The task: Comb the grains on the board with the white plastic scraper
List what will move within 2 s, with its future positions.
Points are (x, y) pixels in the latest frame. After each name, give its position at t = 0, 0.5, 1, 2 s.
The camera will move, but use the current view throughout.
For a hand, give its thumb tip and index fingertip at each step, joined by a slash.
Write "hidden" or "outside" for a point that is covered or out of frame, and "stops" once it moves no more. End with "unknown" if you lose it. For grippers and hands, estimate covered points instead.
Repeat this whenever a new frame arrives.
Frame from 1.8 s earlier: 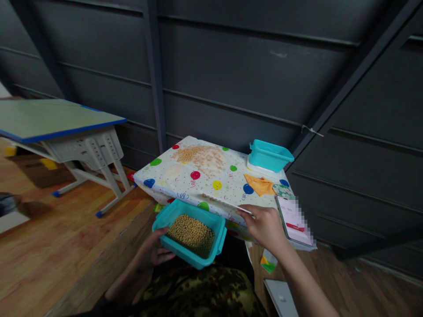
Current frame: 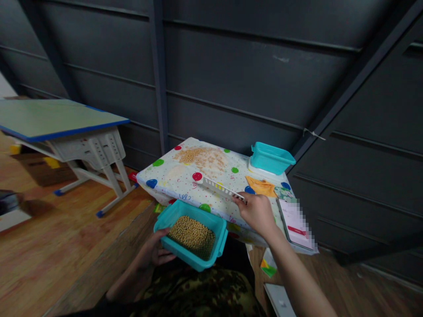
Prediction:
white plastic slotted scraper: (221, 189) (221, 194) (221, 206) (223, 175)
right hand: (236, 198)/(234, 200) (234, 201)/(232, 204) (235, 212)/(228, 215) (235, 182)/(235, 184)

